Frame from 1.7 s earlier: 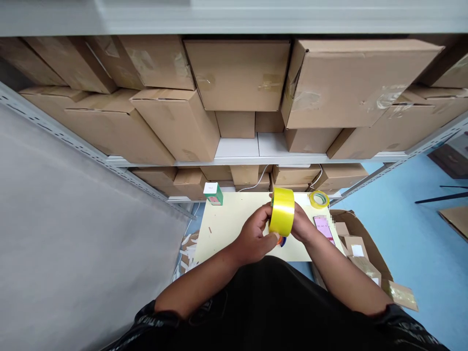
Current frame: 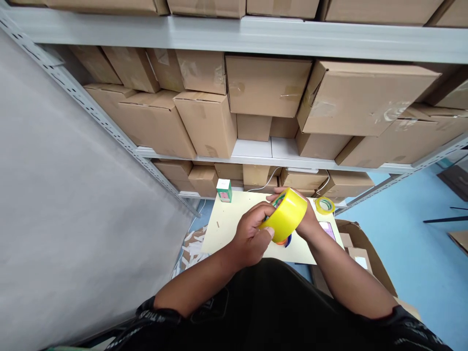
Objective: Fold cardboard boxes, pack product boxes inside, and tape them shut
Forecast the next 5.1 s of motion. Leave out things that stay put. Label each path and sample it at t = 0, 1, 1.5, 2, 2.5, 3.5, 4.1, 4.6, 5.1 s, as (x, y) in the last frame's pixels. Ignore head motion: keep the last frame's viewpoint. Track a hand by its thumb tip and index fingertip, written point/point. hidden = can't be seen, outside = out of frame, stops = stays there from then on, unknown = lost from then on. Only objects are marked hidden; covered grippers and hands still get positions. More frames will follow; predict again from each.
left hand: (273, 229)/(278, 227) (268, 218)/(275, 222) (273, 217)/(277, 221) (274, 228)/(279, 226) (271, 216)/(275, 222) (267, 218)/(277, 223) (268, 218)/(278, 217) (268, 217)/(279, 216) (270, 213)/(279, 215)
right hand: (277, 204)/(276, 189) (283, 200)/(275, 187) (280, 200)/(271, 189) (276, 194)/(277, 183) (283, 191)/(281, 185) stops

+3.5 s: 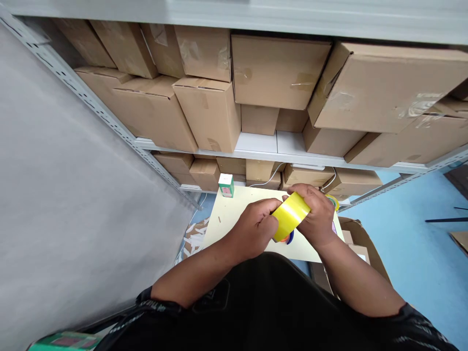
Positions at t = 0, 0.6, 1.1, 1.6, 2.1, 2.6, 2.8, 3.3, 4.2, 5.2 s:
left hand: (275, 223)/(286, 229) (275, 222)/(286, 222) (275, 220)/(288, 220) (277, 217)/(287, 218) (294, 222)/(299, 215) (307, 232)/(300, 218) (304, 229)/(300, 217) (290, 213)/(287, 225) (276, 216)/(279, 227) (285, 216)/(282, 227)
right hand: (288, 196)/(285, 191) (290, 194)/(286, 187) (288, 196)/(285, 189) (290, 195)/(288, 188) (282, 196)/(282, 191) (276, 189)/(274, 188) (275, 190)/(273, 189) (281, 191)/(282, 185) (285, 191)/(286, 185) (283, 195)/(292, 179)

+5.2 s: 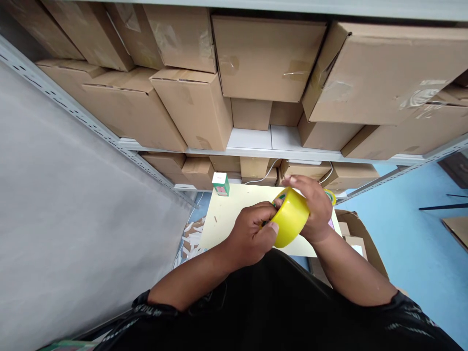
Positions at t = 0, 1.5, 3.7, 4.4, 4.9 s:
wide yellow packing tape roll with white label: (287, 217) (283, 207) (284, 216) stops
left hand: (279, 224)/(275, 236) (304, 236)/(292, 212) (298, 235)/(294, 220) (298, 245)/(294, 223) (291, 237)/(292, 220)
right hand: (276, 200)/(285, 183) (273, 195)/(273, 191) unknown

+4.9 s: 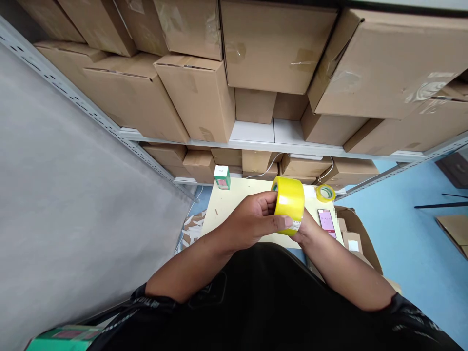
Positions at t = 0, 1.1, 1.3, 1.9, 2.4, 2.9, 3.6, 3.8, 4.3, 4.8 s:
wide yellow packing tape roll with white label: (289, 205) (290, 212) (291, 213) (292, 214) (290, 213) (291, 211) (291, 205) (293, 202) (295, 199) (295, 198)
left hand: (298, 220)/(297, 207) (278, 216)/(283, 225) (277, 216)/(280, 226) (278, 217)/(278, 227) (274, 217)/(279, 226) (275, 213)/(275, 223) (274, 206)/(276, 218) (274, 207)/(279, 216) (277, 203)/(284, 212) (277, 198)/(283, 208)

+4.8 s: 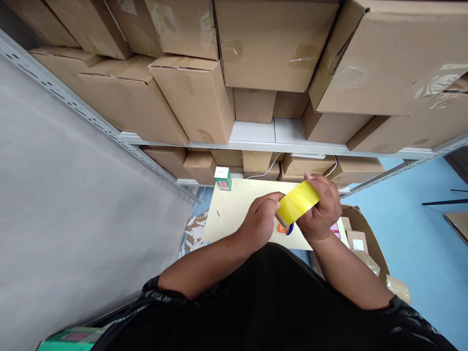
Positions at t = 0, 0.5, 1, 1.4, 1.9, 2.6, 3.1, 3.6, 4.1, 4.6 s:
left hand: (279, 204)/(284, 214) (280, 209)/(288, 215) (278, 204)/(284, 214) (279, 205)/(286, 214) (280, 203)/(291, 205) (287, 205)/(290, 199) (283, 202)/(286, 209) (288, 207)/(289, 207) (293, 200)/(280, 214) (306, 229)/(290, 219)

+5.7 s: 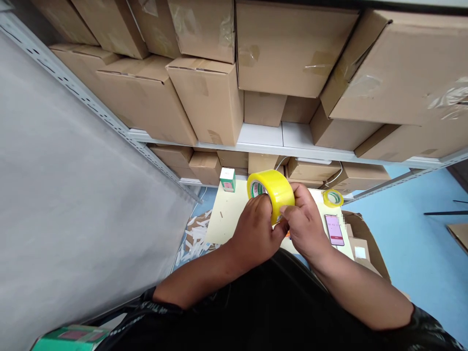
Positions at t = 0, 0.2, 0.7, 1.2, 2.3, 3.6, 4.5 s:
wide yellow packing tape roll with white label: (271, 195) (270, 196) (270, 198) (271, 204) (268, 208) (273, 204) (303, 204)
left hand: (281, 218)/(278, 213) (281, 218)/(277, 212) (279, 220)/(276, 216) (284, 224)/(276, 221) (286, 230)/(274, 225) (284, 227)/(276, 223) (306, 232)/(290, 210)
right hand: (282, 207)/(281, 195) (282, 210)/(280, 197) (283, 217)/(281, 197) (286, 218)/(285, 205) (288, 226)/(283, 213) (285, 218)/(286, 206) (307, 223)/(299, 201)

